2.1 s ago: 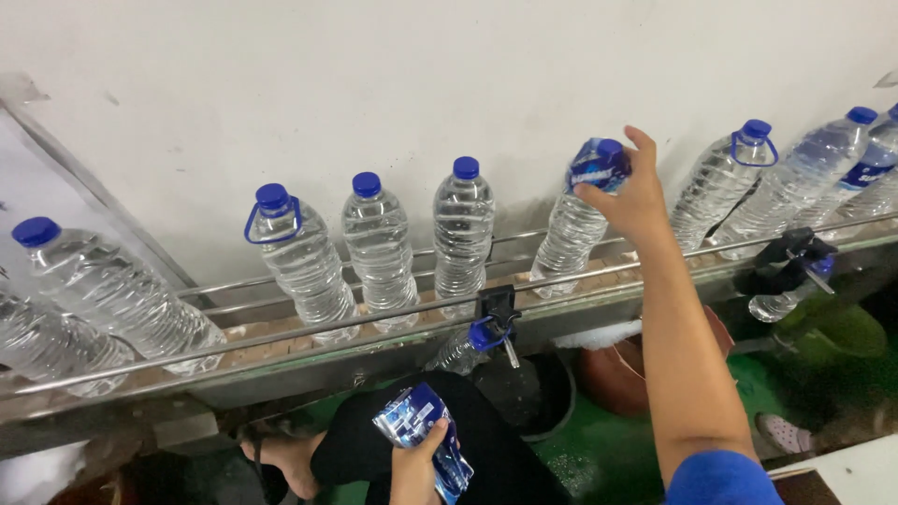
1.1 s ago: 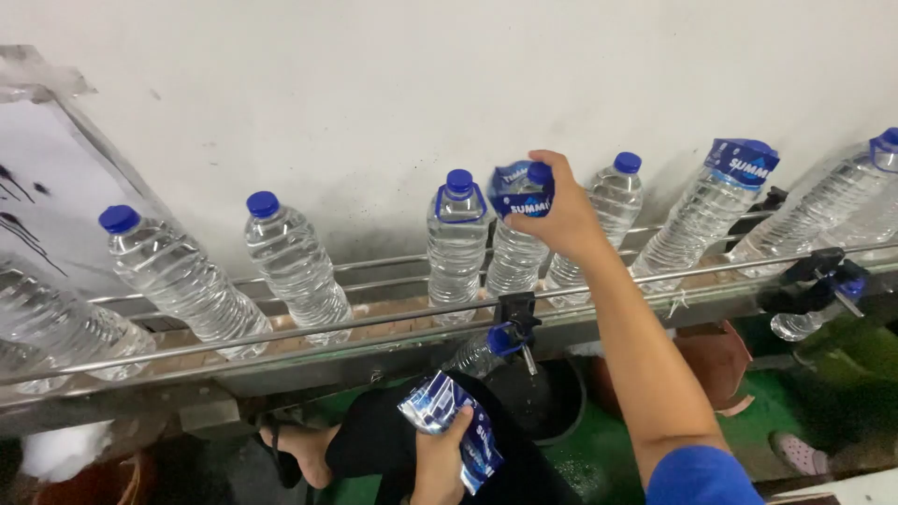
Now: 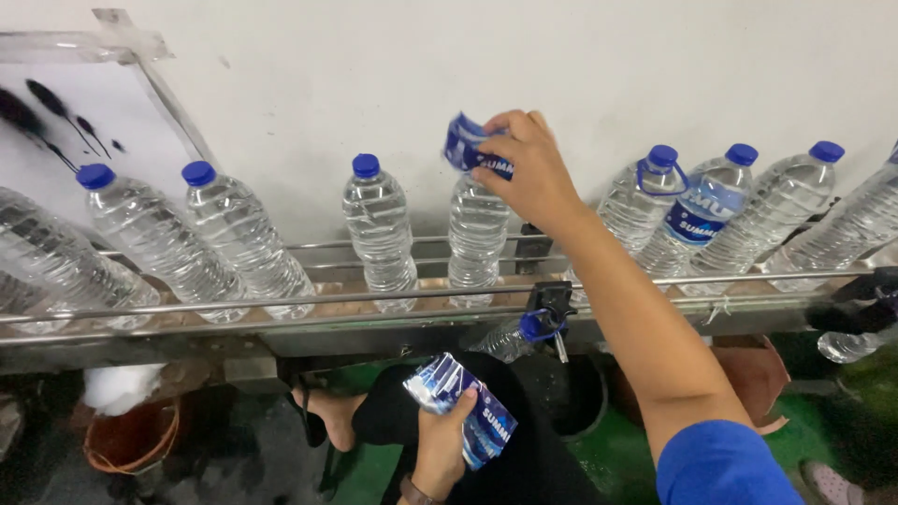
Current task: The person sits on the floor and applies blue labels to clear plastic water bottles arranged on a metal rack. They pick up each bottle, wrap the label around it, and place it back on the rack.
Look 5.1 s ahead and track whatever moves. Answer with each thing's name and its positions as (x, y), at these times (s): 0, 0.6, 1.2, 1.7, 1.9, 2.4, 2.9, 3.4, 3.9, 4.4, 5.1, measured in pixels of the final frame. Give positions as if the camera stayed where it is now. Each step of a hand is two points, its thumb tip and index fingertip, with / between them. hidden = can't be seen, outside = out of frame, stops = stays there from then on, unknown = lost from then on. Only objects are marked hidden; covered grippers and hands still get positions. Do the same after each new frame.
stack of blue labels: (460, 405) (436, 401) (436, 435) (429, 432) (414, 421) (404, 433) (429, 443) (432, 456) (421, 452) (391, 449) (423, 452)
blue sleeve label: (477, 149) (631, 223) (631, 223) (631, 223) (631, 223) (631, 223) (631, 223) (631, 223) hidden hidden hidden
blue sleeve label: hidden hidden (408, 144) (438, 227) (803, 223) stops
blue sleeve label: hidden hidden hidden hidden hidden (313, 247) (329, 233) (469, 241) (650, 221) stops
blue sleeve label: hidden hidden hidden hidden hidden hidden hidden hidden hidden (424, 442) (418, 162)
left hand: (472, 390)/(463, 378) (446, 383)/(426, 376) (452, 422)/(454, 407) (441, 414)/(419, 416) (422, 403)/(402, 399) (416, 408)/(413, 405) (441, 425)/(418, 431) (444, 441)/(431, 444) (433, 441)/(438, 435) (408, 432)/(408, 434) (437, 443)/(434, 446)
right hand: (472, 179)/(484, 165) (502, 281)/(573, 227) (410, 195)/(413, 184) (433, 250)/(496, 185) (443, 290)/(497, 234) (385, 261)/(391, 255) (391, 233)/(433, 166) (451, 240)/(517, 182) (410, 434)/(408, 384) (406, 458)/(405, 425) (413, 191)/(423, 162)

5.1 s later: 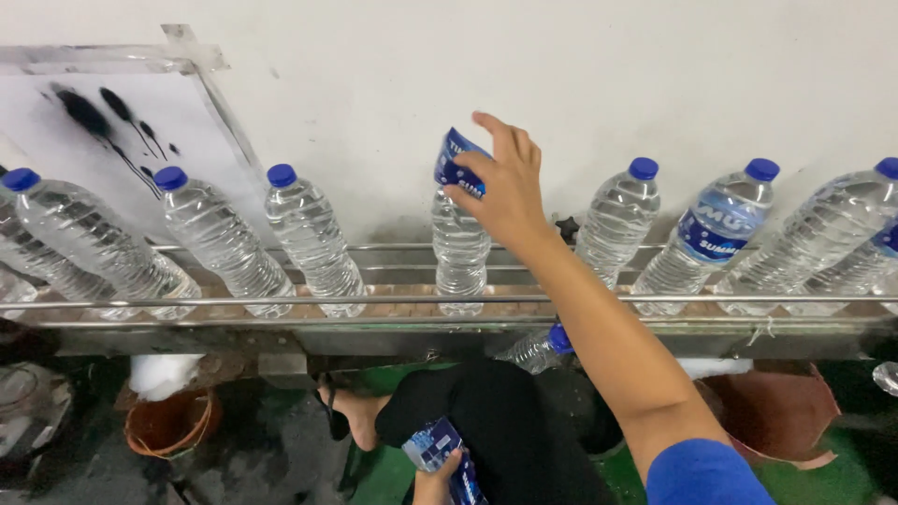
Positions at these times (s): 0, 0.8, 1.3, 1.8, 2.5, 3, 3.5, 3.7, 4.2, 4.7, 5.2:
stack of blue labels: (443, 456) (433, 456) (416, 458) (442, 453) (437, 453) (436, 452) (445, 443) (466, 416) (464, 424) (453, 415) (433, 344)
blue sleeve label: (463, 164) outside outside outside outside outside outside outside outside hidden hidden
blue sleeve label: hidden hidden (441, 443) (412, 170) (522, 217) (620, 217) (677, 237) (746, 236) stops
blue sleeve label: hidden hidden hidden hidden hidden hidden hidden hidden (507, 399) (491, 385) (540, 272)
left hand: (458, 448)/(454, 451) (450, 444)/(445, 444) (432, 453)/(429, 442) (456, 444)/(446, 448) (452, 438)/(442, 445) (454, 441)/(455, 449) (463, 426)/(446, 427) (480, 400)/(462, 385) (482, 408)/(467, 387) (480, 402)/(455, 382) (463, 332)/(454, 326)
right hand: (446, 195)/(456, 166) (428, 432)/(430, 383) (438, 450)/(431, 446) (412, 201)/(420, 162) (510, 228)/(577, 176) (572, 223)/(661, 179) (613, 245)/(706, 215) (590, 293)/(656, 261) (506, 409)/(501, 407) (493, 387)/(494, 392) (530, 295)/(525, 295)

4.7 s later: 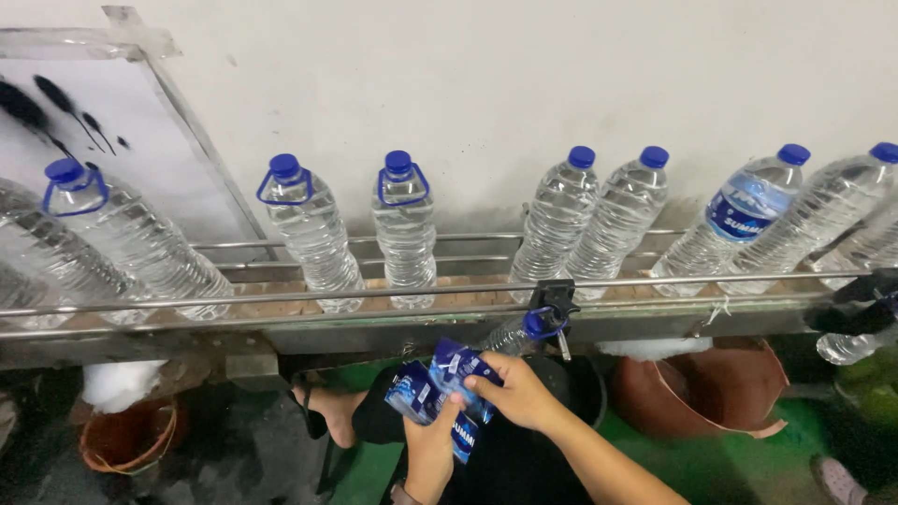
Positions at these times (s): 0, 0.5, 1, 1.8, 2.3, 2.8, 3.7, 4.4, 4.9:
stack of blue labels: (428, 407) (406, 337) (411, 254) (453, 377) (453, 366) (470, 363) (474, 381) (465, 374) (478, 382)
blue sleeve label: (463, 372) (501, 248) (556, 136) (531, 179) (845, 189) stops
blue sleeve label: hidden hidden hidden hidden (476, 337) (509, 164) (613, 196) (827, 200) (827, 200)
blue sleeve label: hidden hidden hidden hidden hidden hidden hidden (548, 348) (578, 172)
left hand: (454, 392)/(429, 375) (436, 325)/(426, 319) (439, 266)/(401, 240) (465, 363)/(454, 352) (470, 344)/(461, 334) (481, 353)/(482, 340) (494, 363)/(482, 353) (486, 353)/(481, 350) (490, 366)/(476, 356)
right hand: (466, 377)/(468, 382) (499, 283)/(494, 283) (534, 160)/(543, 175) (509, 216)/(570, 140) (490, 333)/(504, 300) (499, 193)/(501, 178) (573, 221)/(656, 158) (530, 360)/(516, 355) (542, 201)/(574, 150)

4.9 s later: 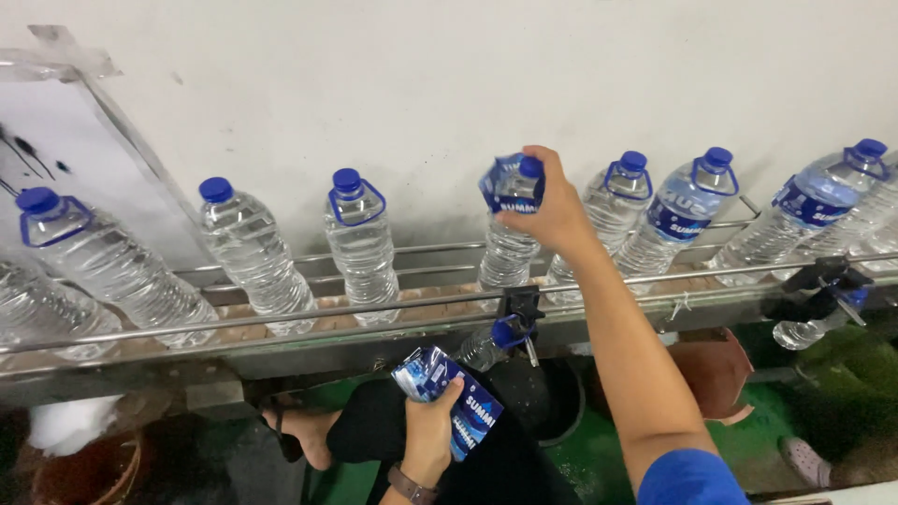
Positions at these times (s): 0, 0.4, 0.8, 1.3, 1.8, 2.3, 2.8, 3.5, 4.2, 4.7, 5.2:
stack of blue labels: (448, 394) (441, 390) (411, 395) (413, 401) (404, 390) (414, 394) (423, 404) (403, 396) (436, 411) (434, 407) (396, 409)
blue sleeve label: (512, 187) (563, 214) (608, 218) (608, 218) (608, 218) (608, 218) (608, 218) hidden hidden hidden hidden
blue sleeve label: hidden hidden (444, 370) (346, 188) (678, 215) stops
blue sleeve label: hidden hidden hidden hidden hidden (461, 179) (461, 213) (628, 213) stops
blue sleeve label: hidden hidden hidden hidden hidden hidden hidden (419, 379) (398, 212) (465, 224) (541, 228)
left hand: (459, 377)/(445, 368) (451, 369)/(442, 363) (424, 370)/(421, 362) (425, 381)/(419, 371) (415, 368)/(407, 362) (431, 378)/(430, 366) (445, 387)/(430, 373) (424, 375)/(417, 365) (448, 396)/(442, 383) (448, 394)/(428, 384) (408, 386)/(404, 377)
right hand: (498, 209)/(526, 157) (528, 245)/(605, 189) (457, 374)/(444, 368) (386, 210)/(395, 162) (437, 302)/(487, 249) (460, 220)/(464, 221) (471, 214)/(521, 140) (436, 383)/(437, 368) (408, 235)/(406, 172) (468, 252)/(533, 181) (428, 390)/(421, 393)

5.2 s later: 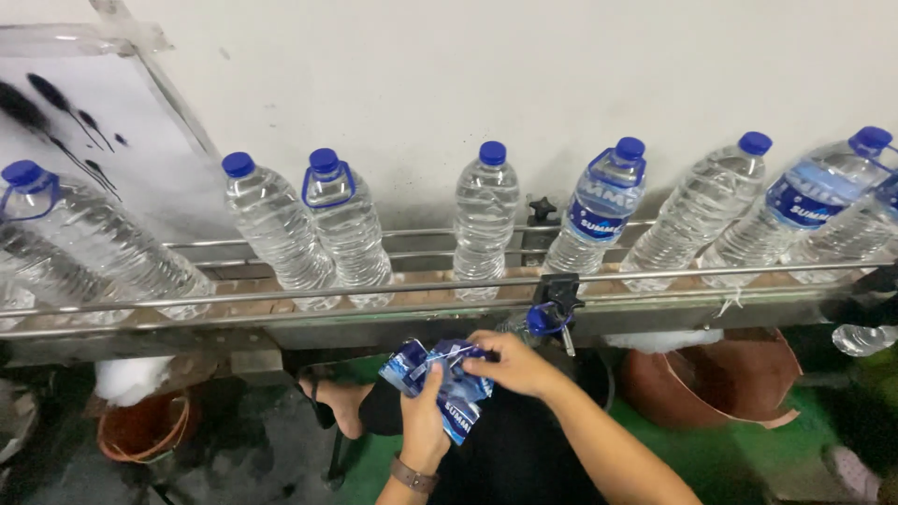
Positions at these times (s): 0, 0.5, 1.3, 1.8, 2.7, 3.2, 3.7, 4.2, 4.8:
stack of blue labels: (428, 387) (466, 416) (462, 447) (421, 428) (487, 469) (435, 441) (410, 443) (447, 455) (436, 452)
blue sleeve label: (460, 365) (332, 178) (506, 229) (782, 210) (782, 210) (782, 210) (782, 210) (782, 210) hidden
blue sleeve label: hidden hidden hidden (442, 416) (418, 199) (510, 219) (729, 211) stops
blue sleeve label: hidden hidden hidden hidden hidden hidden (429, 425) (370, 197) (466, 223)
left hand: (440, 366)/(437, 356) (477, 400)/(473, 387) (476, 437)/(460, 434) (440, 414)/(426, 403) (498, 463)/(500, 461) (456, 435)/(460, 432) (426, 420)/(426, 415) (463, 455)/(465, 446) (445, 440)/(433, 445)
right hand: (461, 372)/(454, 374) (384, 213)/(390, 183) (483, 252)/(555, 195) (444, 428)/(438, 415) (423, 228)/(434, 148) (491, 238)/(560, 168) (442, 430)/(444, 433) (387, 211)/(388, 176) (462, 232)/(532, 157)

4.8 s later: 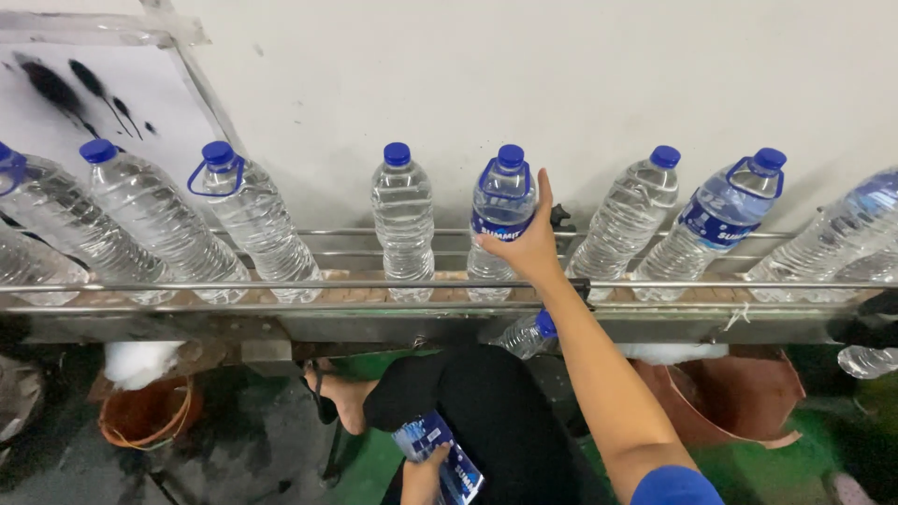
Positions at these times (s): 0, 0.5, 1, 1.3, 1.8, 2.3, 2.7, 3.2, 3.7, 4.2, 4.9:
stack of blue labels: (438, 452) (404, 442) (443, 458) (444, 453) (443, 457) (438, 454) (425, 425) (448, 457) (446, 454) (444, 449) (441, 478)
blue sleeve label: (504, 210) (631, 216) (631, 216) (631, 216) (631, 216) (631, 216) (631, 216) (631, 216) hidden hidden hidden
blue sleeve label: hidden (421, 417) (364, 161) (382, 180) (462, 206) (562, 238) (700, 251) stops
blue sleeve label: hidden hidden hidden hidden hidden hidden (458, 398) (457, 174) (534, 201) (588, 215) (588, 215)
left hand: (447, 440)/(435, 445) (414, 418)/(404, 413) (458, 451)/(462, 444) (449, 439)/(437, 439) (447, 437)/(440, 435) (453, 435)/(447, 435) (434, 404)/(430, 395) (459, 437)/(452, 433) (453, 433)/(448, 434) (453, 431)/(447, 435) (452, 459)/(446, 449)
right hand: (479, 232)/(550, 163) (425, 422)/(431, 406) (371, 197)/(376, 184) (387, 215)/(402, 127) (450, 209)/(528, 132) (517, 241)/(582, 172) (456, 414)/(454, 415) (447, 204)/(452, 168) (503, 225)/(571, 159) (540, 364)/(543, 360) (498, 342)/(506, 341)

